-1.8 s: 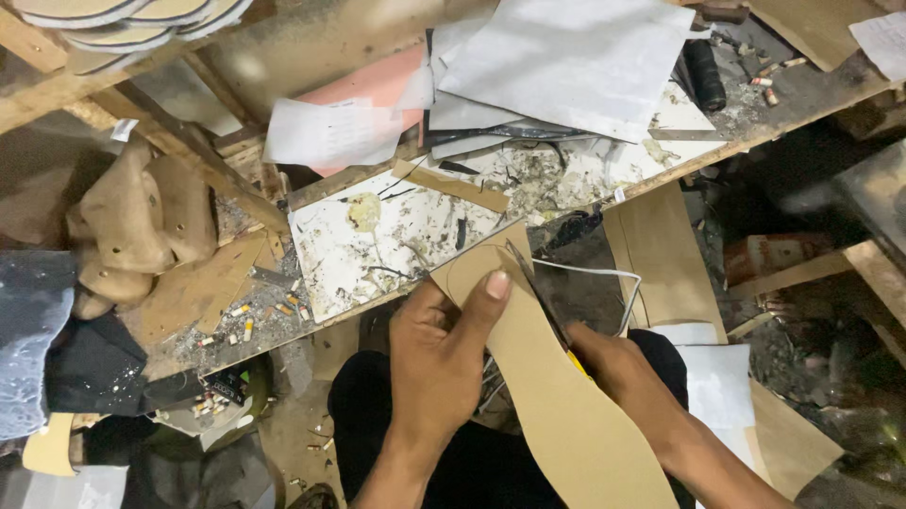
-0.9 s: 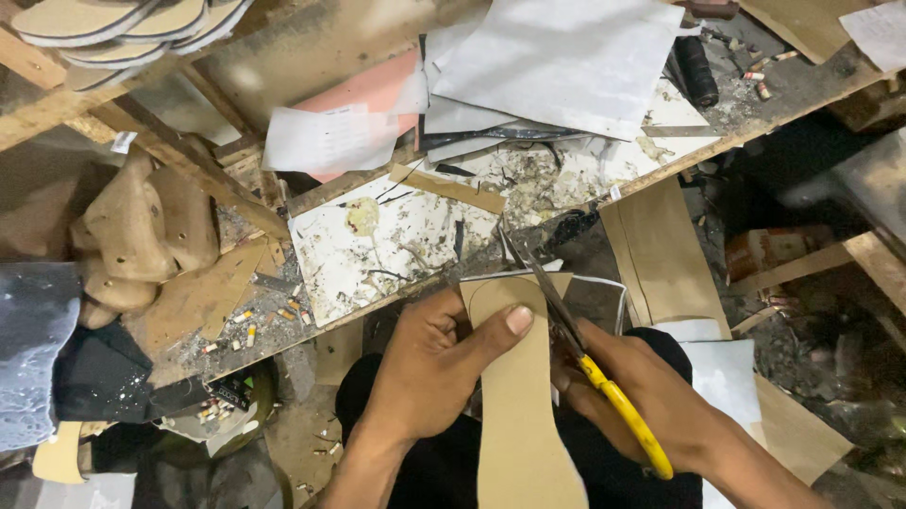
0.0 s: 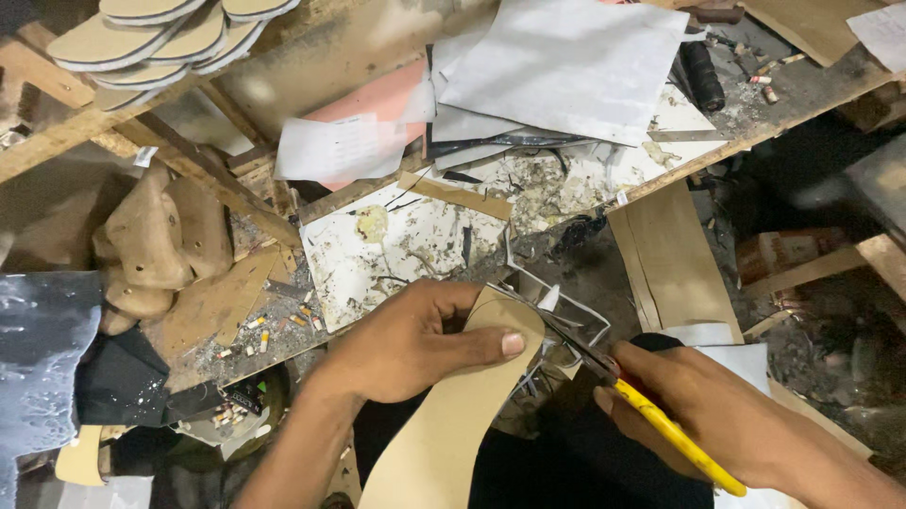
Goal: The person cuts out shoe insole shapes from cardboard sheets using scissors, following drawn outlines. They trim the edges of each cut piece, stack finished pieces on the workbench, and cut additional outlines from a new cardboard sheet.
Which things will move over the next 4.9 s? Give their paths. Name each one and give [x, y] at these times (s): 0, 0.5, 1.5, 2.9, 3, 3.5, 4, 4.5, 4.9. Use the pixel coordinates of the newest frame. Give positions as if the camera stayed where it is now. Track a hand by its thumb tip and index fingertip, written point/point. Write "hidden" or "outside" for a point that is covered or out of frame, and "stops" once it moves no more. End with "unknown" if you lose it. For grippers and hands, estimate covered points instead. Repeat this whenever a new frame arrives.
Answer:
yellow and red scissors: [614, 379] [620, 383] [577, 394] [591, 399] [591, 399] [588, 399] [592, 408] [613, 376] [606, 395]
tan cardboard insole: [442, 424] [422, 417] [402, 335] [368, 341] [368, 337] [373, 279] [392, 246] [444, 263] [498, 331]
left hand: [514, 343]/[523, 342] [512, 354]/[510, 346] [515, 323]/[499, 310] [529, 338]/[526, 324] [531, 341]/[530, 330] [515, 334]/[499, 311] [509, 336]/[503, 318] [527, 359]/[522, 330] [502, 293]/[521, 280]
right hand: [603, 406]/[622, 402] [614, 409]/[644, 419] [547, 426]/[530, 379] [557, 414]/[549, 387] [556, 413]/[547, 388] [565, 425]/[554, 394] [576, 437]/[566, 413] [576, 402]/[572, 397] [568, 426]/[573, 404]

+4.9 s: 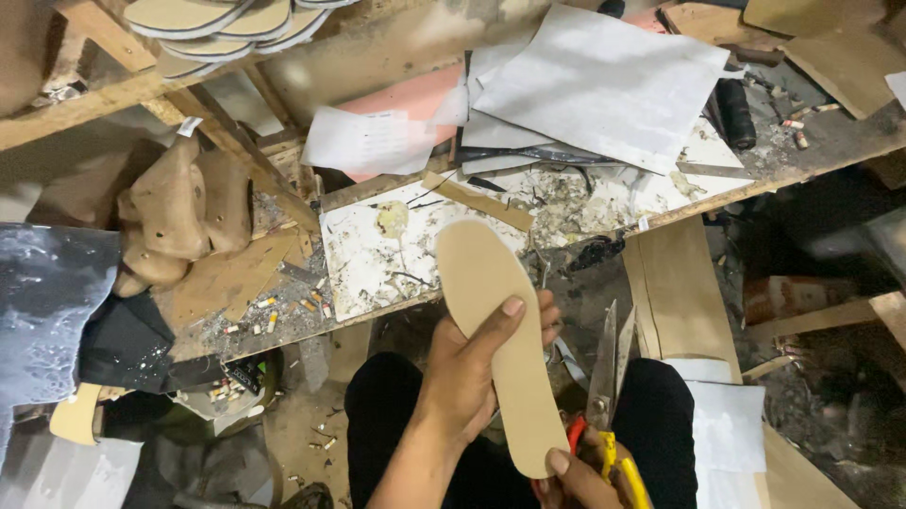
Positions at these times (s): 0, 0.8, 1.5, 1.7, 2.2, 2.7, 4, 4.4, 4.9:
yellow and red scissors: [602, 417] [655, 398] [615, 411] [625, 410] [649, 375] [582, 414] [658, 371] [660, 389] [663, 390]
tan cardboard insole: [503, 339] [528, 381] [526, 381] [534, 375] [491, 234] [435, 304] [475, 308] [466, 306] [518, 389]
left hand: [515, 302]/[534, 292] [550, 352]/[552, 320] [539, 404]/[547, 379] [530, 401]/[539, 379] [448, 310]/[420, 269] [530, 359]/[514, 324] [554, 387]/[542, 356] [529, 372]/[521, 356] [454, 308]/[451, 278]
right hand: [561, 443]/[567, 421] [625, 465]/[645, 380] [651, 488]/[665, 409] [676, 485]/[670, 414] [655, 450]/[675, 369] [574, 478]/[595, 375] [602, 417]/[611, 377] [589, 427]/[615, 392] [613, 435]/[629, 399]

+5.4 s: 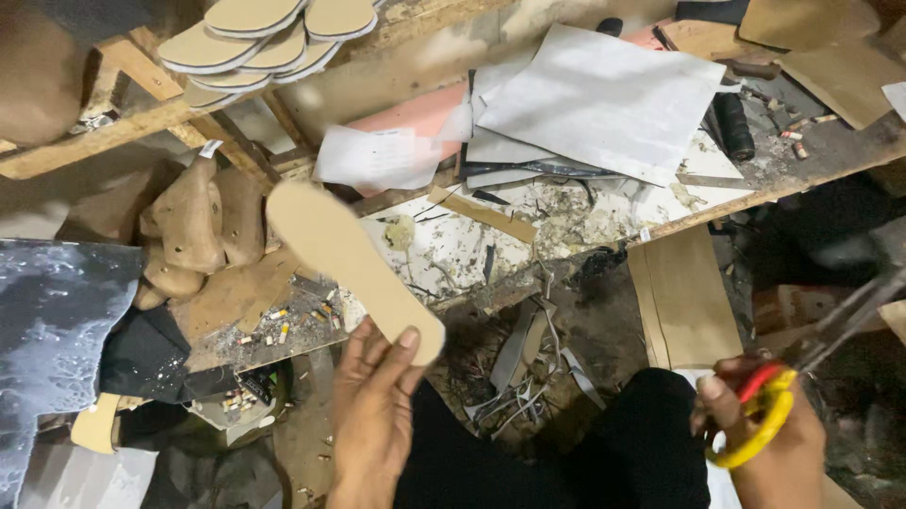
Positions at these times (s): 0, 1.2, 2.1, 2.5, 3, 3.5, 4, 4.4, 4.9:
yellow and red scissors: [793, 361] [592, 439] [620, 425] [622, 434] [618, 410] [612, 412] [622, 389] [615, 414] [617, 409]
tan cardboard insole: [351, 269] [402, 321] [518, 359] [475, 333] [490, 333] [498, 346] [515, 293] outside outside
left hand: [409, 337]/[389, 311] [518, 392]/[502, 360] [502, 318]/[533, 288] [428, 266]/[460, 237] [452, 272]/[480, 236] [379, 258]/[456, 205] [517, 343]/[506, 294] [281, 14]/outside outside
right hand: [701, 387]/[723, 371] [604, 495]/[611, 414] [570, 455]/[580, 430] [568, 467]/[577, 432] [568, 454]/[574, 414] [564, 449]/[564, 420] [566, 426]/[570, 398] [565, 421]/[577, 406] [558, 416]/[578, 407]

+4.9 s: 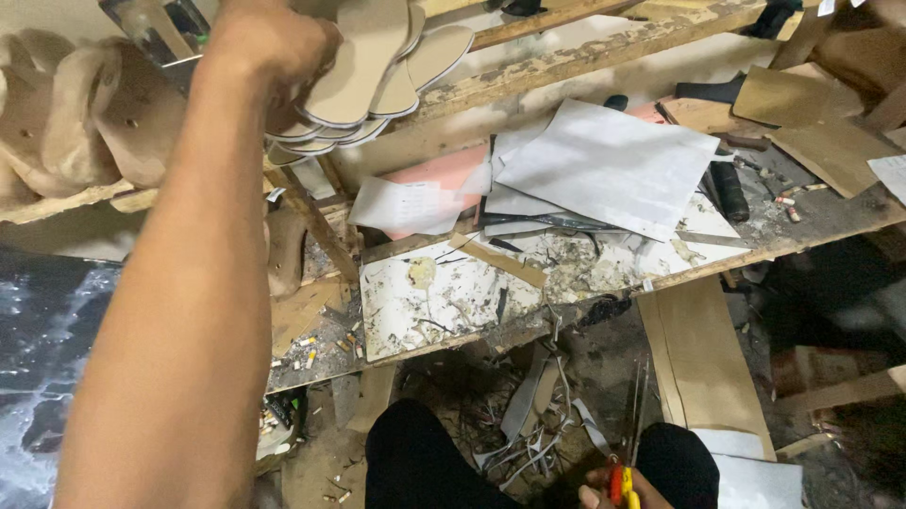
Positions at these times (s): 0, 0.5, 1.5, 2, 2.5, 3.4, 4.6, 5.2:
yellow and red scissors: [627, 460] [605, 424] [682, 440] [769, 370] [814, 317] [597, 464] [610, 448] [602, 436]
white-backed cardboard sheet with outlines: [609, 167] [609, 167] [694, 140] [590, 302] [533, 312] [520, 288] [556, 339] [544, 356]
left hand: [315, 40]/[300, 22] [562, 220]/[568, 196] [532, 206]/[567, 172] [418, 316]/[472, 288] [483, 357]/[482, 332] [454, 355]/[451, 333] [481, 385]/[485, 368] [474, 366]/[469, 339]
right hand: [566, 463]/[587, 456] [616, 466]/[637, 419] [649, 452]/[665, 444] [689, 388]/[696, 357] [741, 345]/[783, 325] [577, 491]/[575, 477] [598, 473]/[598, 459] [592, 467]/[588, 430]

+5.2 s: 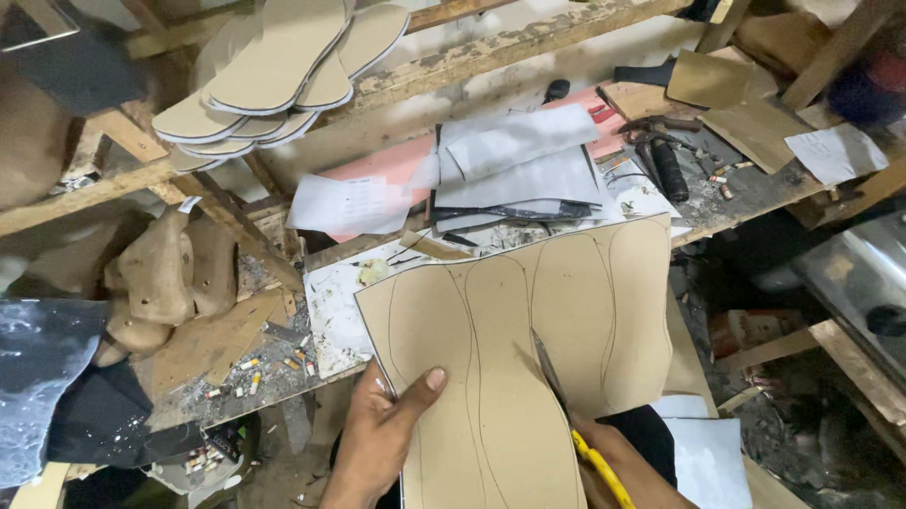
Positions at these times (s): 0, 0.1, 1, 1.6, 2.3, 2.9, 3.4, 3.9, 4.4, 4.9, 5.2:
yellow and red scissors: [569, 421] [570, 424] [549, 342] [466, 296] [446, 314] [520, 294] [497, 271] [676, 322] [727, 378] [765, 392] [798, 397]
white-backed cardboard sheet with outlines: [510, 353] [510, 355] [505, 349] [454, 338] [293, 386] [287, 395] [321, 375] [533, 321] [595, 279] [633, 283] [662, 279]
narrow white-backed cardboard piece: hidden hidden hidden hidden [387, 248] [405, 232] [387, 233] stops
left hand: [438, 373]/[430, 343] [437, 376]/[428, 343] [457, 364]/[443, 340] [406, 370]/[393, 343] [254, 391]/[255, 372] [240, 419]/[247, 391] [241, 398]/[251, 368] [478, 349]/[530, 328] [529, 365]/[520, 352] [460, 352]/[458, 340] [447, 351]/[441, 321]
right hand: [562, 454]/[555, 416] [559, 446]/[549, 427] [557, 403]/[550, 385] [468, 367]/[455, 344] [454, 350]/[463, 299] [509, 302]/[515, 273] [457, 287]/[468, 296] [643, 342]/[601, 334] [627, 371]/[633, 357] [657, 369]/[686, 345] [682, 371]/[714, 341]

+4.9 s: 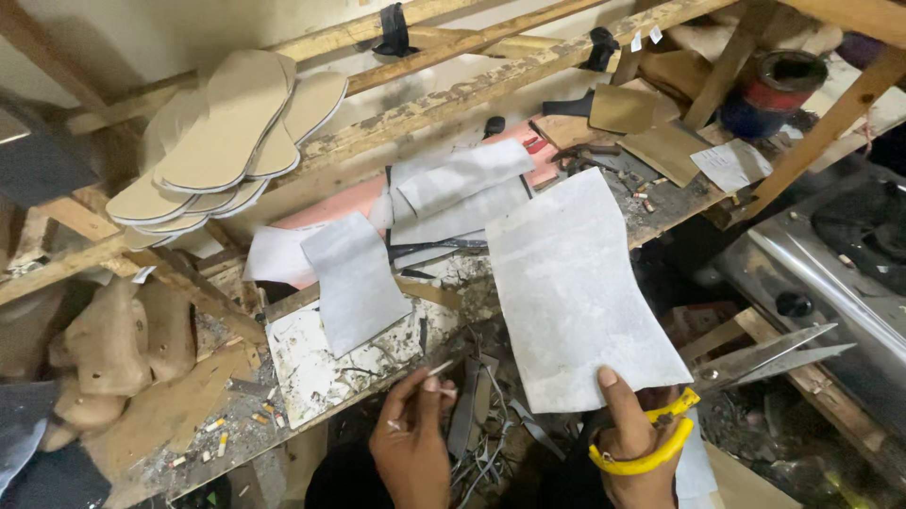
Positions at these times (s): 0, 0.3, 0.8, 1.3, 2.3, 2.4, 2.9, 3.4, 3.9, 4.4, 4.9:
yellow and red scissors: [702, 382] [727, 383] [654, 358] [669, 327] [606, 332] [613, 336] [557, 415] [527, 421] [609, 378] [543, 421] [540, 416]
white-backed cardboard sheet with outlines: [580, 297] [604, 291] [473, 290] [520, 281] [471, 289] [451, 294] [381, 199] [434, 187] [441, 185] [424, 188] [451, 202]
left hand: [431, 382]/[428, 371] [418, 383]/[409, 355] [475, 331]/[472, 323] [487, 367]/[491, 306] [485, 373]/[465, 331] [479, 367]/[461, 338] [441, 302]/[425, 275] [450, 294]/[442, 261] [457, 293]/[448, 263] [459, 297]/[442, 251] [466, 314]/[448, 262]
right hand: [610, 374]/[633, 347] [631, 373]/[655, 342] [594, 369]/[601, 357] [595, 346]/[598, 320] [607, 370]/[631, 339] [614, 376]/[634, 351] [542, 409]/[525, 408] [526, 393]/[490, 414] [607, 389]/[562, 388] [534, 393]/[509, 401] [540, 438]/[515, 412]

